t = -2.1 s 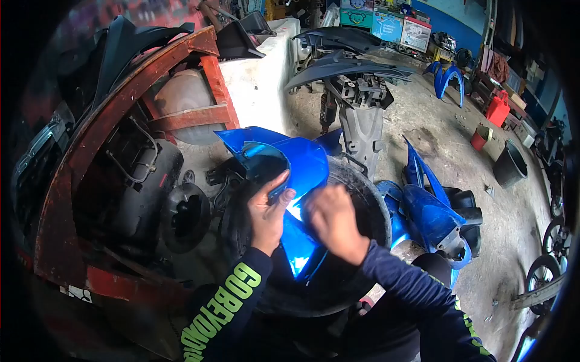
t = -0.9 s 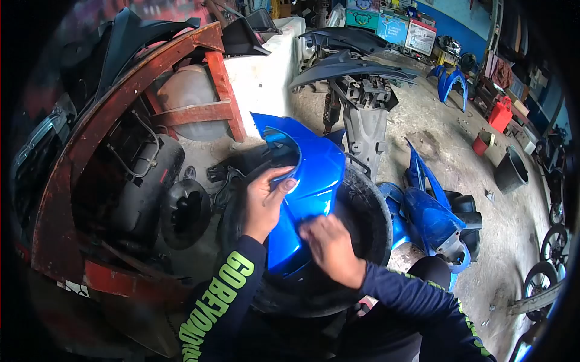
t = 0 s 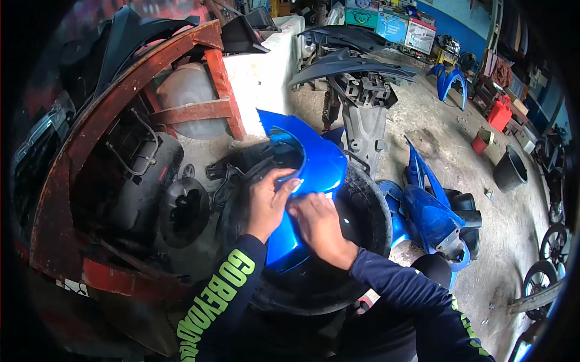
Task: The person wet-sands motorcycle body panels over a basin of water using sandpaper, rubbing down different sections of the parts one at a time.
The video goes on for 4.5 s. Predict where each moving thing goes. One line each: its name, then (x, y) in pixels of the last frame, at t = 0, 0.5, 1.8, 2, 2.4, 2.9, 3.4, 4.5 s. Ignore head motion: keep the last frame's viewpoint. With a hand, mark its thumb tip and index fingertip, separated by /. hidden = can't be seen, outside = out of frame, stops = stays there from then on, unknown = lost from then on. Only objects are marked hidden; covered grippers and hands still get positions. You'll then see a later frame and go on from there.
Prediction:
blue headlight cowl with curved cutout: (314, 170) (307, 167) (310, 166) (306, 166) (309, 165) (304, 168) (301, 165) (303, 161)
grey sandpaper piece: (302, 227) (302, 229) (312, 198) (321, 184) (301, 207) (298, 204) (304, 209) (301, 210)
left hand: (298, 179)/(293, 170) (291, 177)/(287, 170) (294, 171)/(288, 166) (293, 174)/(285, 168) (297, 176)/(289, 171) (294, 179)/(285, 174) (288, 175)/(280, 170) (291, 169)/(282, 165)
right hand: (298, 211)/(296, 208) (305, 234)/(301, 231) (317, 206)/(314, 203) (326, 184)/(325, 182) (308, 214)/(303, 212) (306, 203)/(306, 201) (312, 213)/(309, 213) (308, 207)/(305, 206)

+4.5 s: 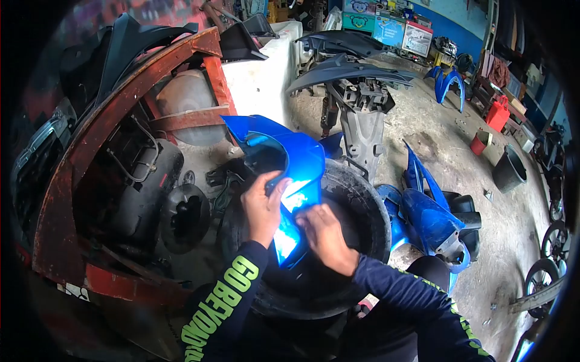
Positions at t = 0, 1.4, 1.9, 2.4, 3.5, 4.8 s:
blue headlight cowl with curved cutout: (301, 167) (303, 172) (300, 169) (292, 167) (255, 176) (251, 186)
grey sandpaper piece: (300, 215) (307, 193) (309, 194) (304, 202) hidden hidden
left hand: (289, 176)/(280, 172) (290, 179)/(281, 173) (285, 178)/(278, 172) (281, 174)/(273, 170) (292, 202)/(290, 184) (296, 198)/(284, 185)
right hand: (307, 212)/(304, 212) (309, 196)/(309, 190) (312, 197)/(311, 193) (307, 200)/(305, 199) (325, 206)/(316, 183) (320, 212)/(314, 190)

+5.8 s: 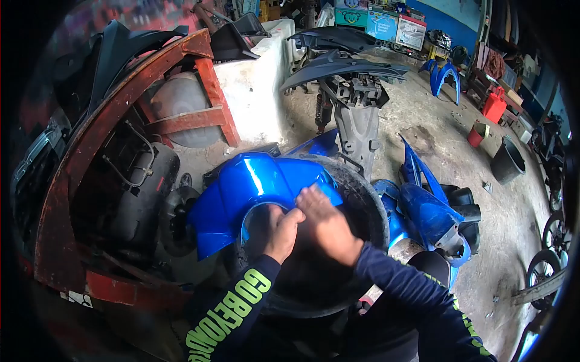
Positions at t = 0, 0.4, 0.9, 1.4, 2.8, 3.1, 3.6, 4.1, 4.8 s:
blue headlight cowl with curved cutout: (254, 184) (250, 179) (248, 182) (257, 203) (257, 199) (255, 189) (266, 182) (271, 180) (277, 187)
grey sandpaper piece: hidden (311, 189) (317, 192) hidden hidden (302, 197) (326, 187) (325, 243) (322, 176)
left hand: (298, 214)/(290, 189) (295, 214)/(280, 177) (290, 215)/(277, 187) (299, 230)/(288, 235) (302, 225)/(293, 223) (301, 220)/(288, 214) (305, 207)/(295, 212) (302, 201)/(293, 203) (299, 214)/(293, 216)
right hand: (313, 215)/(303, 193) (316, 199)/(311, 178) (320, 193)/(317, 180) (330, 235)/(328, 234) (334, 230)/(337, 231) (314, 193)/(304, 182) (336, 182)/(329, 173) (328, 234)/(328, 237) (333, 170)/(327, 158)

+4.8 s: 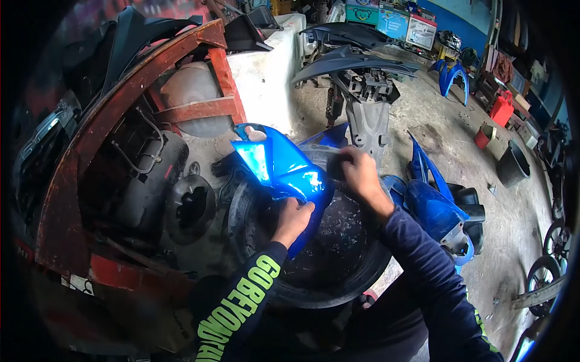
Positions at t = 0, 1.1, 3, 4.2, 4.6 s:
blue headlight cowl with curved cutout: (290, 176) (318, 200) (290, 187) (291, 189) (302, 187)
grey sandpaper piece: (335, 167) (305, 159) (325, 192) (319, 190) (325, 192)
left hand: (311, 203)/(305, 205) (306, 207)/(300, 205) (271, 178)/(268, 190) (312, 214)/(265, 189) (318, 219)/(283, 188)
right hand: (346, 161)/(341, 149) (313, 149)/(301, 143) (335, 195)/(328, 187) (329, 190)/(326, 174) (332, 189)/(331, 178)

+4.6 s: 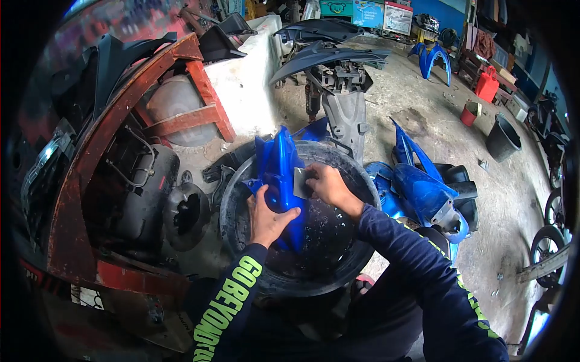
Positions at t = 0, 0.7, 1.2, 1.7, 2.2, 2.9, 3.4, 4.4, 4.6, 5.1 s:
blue headlight cowl with curved cutout: (280, 181) (304, 154) (404, 149) (415, 181) (405, 151) (393, 177) (389, 180) (380, 172) stops
grey sandpaper piece: (303, 183) (329, 140) (420, 127) (424, 180) (397, 206) (408, 234) (414, 228) (358, 136) (345, 141) (327, 159)
blue shield-shaped panel with two holes: (382, 186) (382, 186) (382, 186) (382, 186) (382, 186) (415, 222) (441, 191) (342, 148) (322, 150) (293, 169)
left hand: (297, 209)/(263, 183) (278, 168)/(259, 153) (386, 149)/(385, 136) (420, 161)/(396, 151) (411, 162)/(391, 132) (399, 153)/(383, 144) (393, 165)/(381, 148) (303, 133)/(308, 136) (276, 142)/(285, 145) (278, 183)/(256, 160)
right hand: (309, 180)/(307, 170) (334, 138)/(334, 137) (421, 133)/(417, 135) (426, 181)/(420, 184) (400, 205)/(397, 206) (412, 233)/(410, 236) (420, 229)/(424, 228) (367, 135)/(370, 126) (352, 138)/(355, 134) (330, 158)/(333, 158)

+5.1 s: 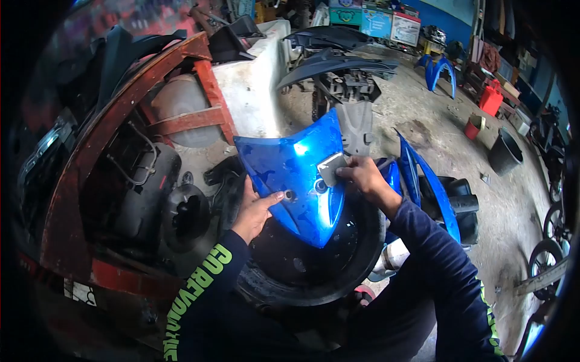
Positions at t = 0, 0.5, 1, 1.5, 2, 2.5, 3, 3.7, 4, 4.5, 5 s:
grey sandpaper piece: (333, 169) (327, 199) (322, 205) (317, 210) (311, 209) (306, 203) (299, 194) (321, 180) (313, 186) (294, 198) (295, 197)
blue shield-shaped panel with two holes: (299, 178) (282, 200) (282, 208) (281, 211) (284, 217) (284, 216) (284, 215) (295, 197) (292, 192) (285, 197) (283, 194)
left hand: (283, 191)/(261, 166) (273, 195)/(251, 187) (270, 212)/(249, 210) (272, 212)/(250, 209) (264, 204)/(259, 207) (254, 200)/(251, 203) (257, 192)/(257, 195) (266, 214)/(269, 200) (272, 213)/(274, 204) (279, 230)/(273, 211) (278, 226)/(270, 209)
right hand: (336, 168)/(339, 168) (330, 199)/(331, 195) (333, 226)/(332, 223) (322, 206)/(318, 202) (318, 212)/(317, 210) (338, 227)/(340, 225) (308, 194)/(302, 186) (322, 176)/(320, 174) (305, 213)/(293, 199) (304, 209)/(292, 194) (305, 208)/(295, 191)

